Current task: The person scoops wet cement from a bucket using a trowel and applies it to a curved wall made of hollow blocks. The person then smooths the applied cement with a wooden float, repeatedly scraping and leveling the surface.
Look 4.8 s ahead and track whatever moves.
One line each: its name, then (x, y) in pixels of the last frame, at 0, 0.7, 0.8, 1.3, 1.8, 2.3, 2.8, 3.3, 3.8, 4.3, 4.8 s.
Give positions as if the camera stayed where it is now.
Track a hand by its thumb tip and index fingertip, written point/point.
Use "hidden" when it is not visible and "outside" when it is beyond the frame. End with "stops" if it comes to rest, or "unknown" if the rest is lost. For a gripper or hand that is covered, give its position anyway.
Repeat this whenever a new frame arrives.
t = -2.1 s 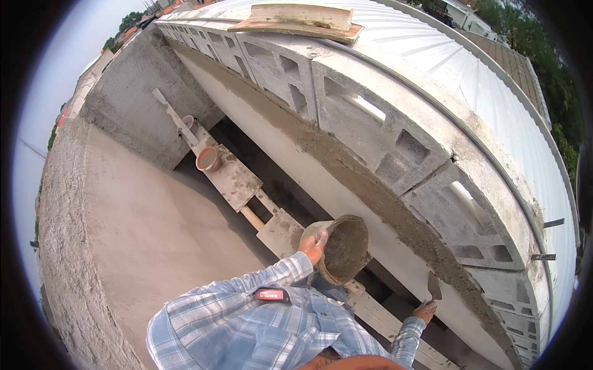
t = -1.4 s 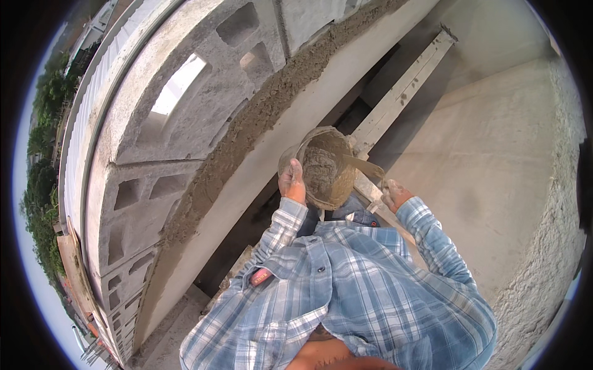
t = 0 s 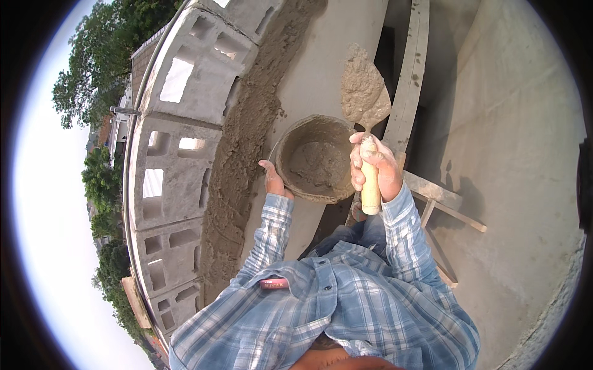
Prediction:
cement-coated bucket: (318, 159) (308, 195) (319, 190) (334, 172) (316, 171) (302, 208) (333, 190) (320, 164) (293, 224) (290, 236) (285, 243)
wooden-handled trowel: (368, 127) (341, 183) (358, 192) (351, 199) (389, 113) (290, 76) (356, 192) (349, 198) (354, 76) (300, 57) (251, 149)
left hand: (258, 159)/(281, 157) (250, 193)/(272, 191) (264, 180)/(282, 182) (277, 155)/(289, 171) (252, 177)/(274, 169) (241, 218)/(261, 209) (293, 170)/(295, 188) (255, 166)/(276, 160) (235, 234)/(256, 222) (240, 257)/(258, 247) (240, 253)/(257, 247)
right hand: (366, 149)/(352, 140) (341, 209)/(343, 201) (362, 213)/(369, 204) (357, 209)/(353, 211) (394, 133)/(375, 125) (276, 100)/(284, 90) (351, 207)/(358, 201) (359, 207)/(345, 209) (320, 82)/(334, 74) (288, 63)/(295, 68) (241, 160)/(238, 163)

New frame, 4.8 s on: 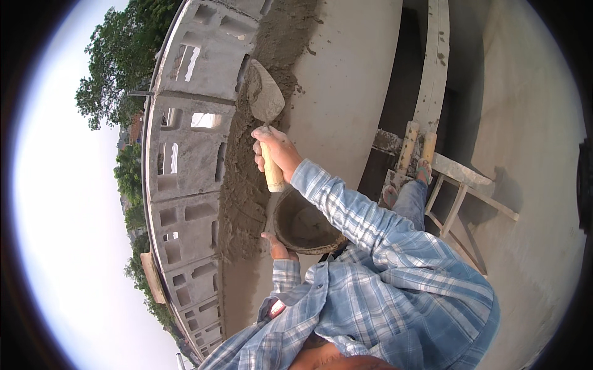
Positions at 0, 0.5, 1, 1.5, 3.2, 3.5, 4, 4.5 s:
cement-coated bucket: (309, 223) (312, 216) (315, 220) (308, 230) (334, 182) (355, 135) (377, 81) (370, 79)
wooden-handled trowel: (267, 122) (372, 53) (312, 52) (284, 135) (330, 21) (393, 132) (400, 104) (395, 96)
left hand: (261, 232)/(281, 227) (260, 234)/(280, 224) (263, 241)/(283, 232) (265, 235)/(284, 228) (282, 188)/(297, 186) (325, 125)/(315, 143) (360, 68)/(345, 81) (330, 75)/(322, 85)
right hand: (256, 133)/(254, 138) (343, 47)/(357, 44) (303, 53)/(308, 59) (283, 134)/(277, 144) (326, 23)/(333, 28) (398, 149)/(400, 144) (401, 115)/(404, 116) (404, 102)/(393, 109)

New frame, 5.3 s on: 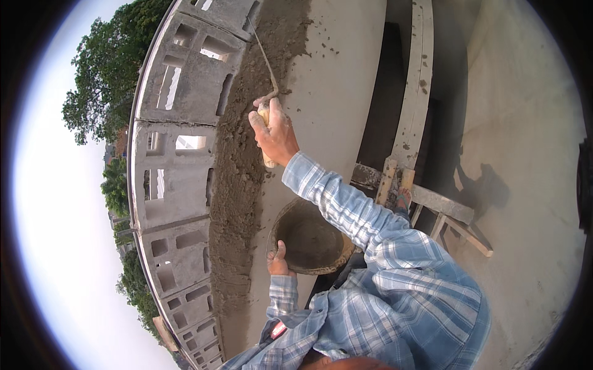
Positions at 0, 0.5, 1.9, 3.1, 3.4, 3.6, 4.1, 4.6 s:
cement-coated bucket: (310, 238) (315, 234) (320, 212) (306, 220) (306, 238) (305, 243) (295, 241) (295, 247)
wooden-handled trowel: (270, 96) (297, 52) (350, 207) (352, 32) (302, 66) (297, 35) (292, 82) (293, 118)
left hand: (282, 240)/(279, 249) (280, 244)/(277, 250) (296, 200)/(290, 197) (268, 230)/(272, 228) (270, 251)/(276, 249) (268, 256)/(275, 253) (261, 251)/(265, 249) (260, 258)/(262, 255)
right hand: (257, 106)/(264, 99) (288, 52)/(287, 58) (343, 223)/(351, 220) (320, 46)/(335, 40) (284, 72)/(288, 73) (287, 33)/(292, 37) (294, 78)/(283, 79) (279, 121)/(283, 119)

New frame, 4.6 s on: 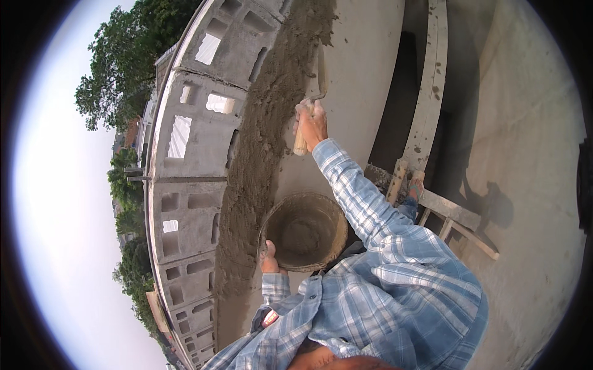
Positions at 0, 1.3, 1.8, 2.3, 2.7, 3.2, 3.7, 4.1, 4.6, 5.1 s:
cement-coated bucket: (305, 231) (301, 235) (338, 182) (351, 128) (368, 123) (360, 103) (331, 174) (324, 206) (322, 213) (317, 204)
wooden-handled trowel: (314, 98) (349, 68) (367, 179) (355, 152) (377, 155) (377, 131) (424, 11) (306, 41) (320, 7) outside
left hand: (269, 239)/(271, 238) (268, 241)/(271, 240) (314, 178)/(299, 189) (319, 121)/(311, 125) (340, 119)/(337, 117) (322, 101)/(309, 110) (299, 178)/(288, 182) (296, 215)/(289, 214) (291, 223)/(290, 220) (289, 217)/(284, 215)
right hand: (301, 100)/(305, 99) (312, 62)/(315, 63) (368, 196)/(373, 187) (368, 164)/(370, 155) (369, 166)/(372, 170) (386, 141)/(373, 145) (398, 12)/(403, 10) (297, 42)/(305, 39) (316, 2)/(315, 6) outside

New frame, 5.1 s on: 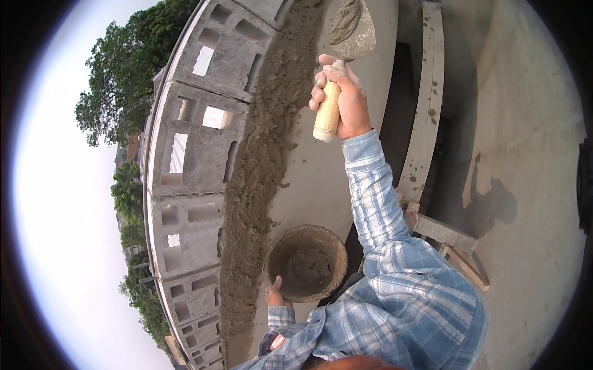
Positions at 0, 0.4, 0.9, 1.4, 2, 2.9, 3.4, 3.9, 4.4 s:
cement-coated bucket: (306, 263) (307, 265) (306, 274) (304, 265) (315, 244) (314, 241) (320, 206) (367, 196) (328, 178)
wooden-handled trowel: (341, 61) (272, 95) (309, 63) (328, 79) (354, 228) (339, 213) (342, 215) (362, 220) (382, 157)
left hand: (280, 277)/(276, 273) (281, 279)/(276, 276) (281, 288)/(278, 285) (279, 278)/(275, 274) (290, 248)/(278, 258) (287, 226)/(277, 234) (298, 198)/(293, 188) (343, 178)/(320, 188) (296, 187)/(298, 183)
right hand: (329, 67)/(322, 61) (262, 103)/(270, 97) (294, 69)/(299, 76) (323, 83)/(312, 83) (352, 250)/(353, 241) (344, 239)/(348, 227) (353, 223)/(361, 212) (359, 231)/(353, 228) (386, 175)/(367, 162)

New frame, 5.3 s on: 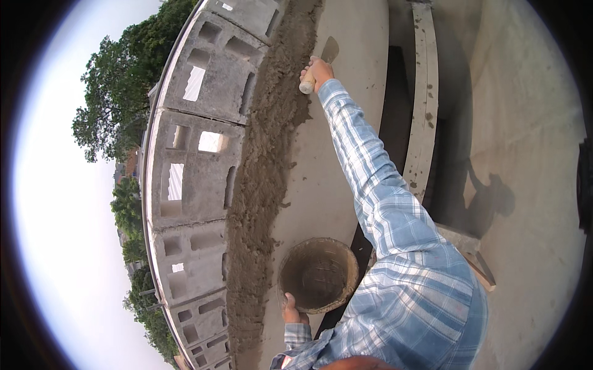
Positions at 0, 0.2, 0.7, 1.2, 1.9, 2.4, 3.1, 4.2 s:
cement-coated bucket: (319, 275) (318, 281) (315, 276) (317, 282) (318, 274) (327, 263) (326, 254) (359, 233)
wooden-handled trowel: (322, 62) (293, 54) (341, 20) (313, 41) (309, 55) (290, 125) (344, 263) (351, 255)
left hand: (288, 293)/(291, 287) (288, 295)/(291, 291) (287, 293)/(289, 288) (286, 297)/(289, 294) (288, 290)/(293, 286) (296, 280)/(297, 284) (305, 249)/(291, 259) (334, 220)/(321, 228)
right hand: (309, 57)/(308, 61) (287, 46)/(287, 51) (325, 17)/(320, 14) (298, 42)/(300, 45) (310, 54)/(299, 51) (273, 150)/(275, 145) (353, 270)/(358, 256) (354, 268)/(346, 262)

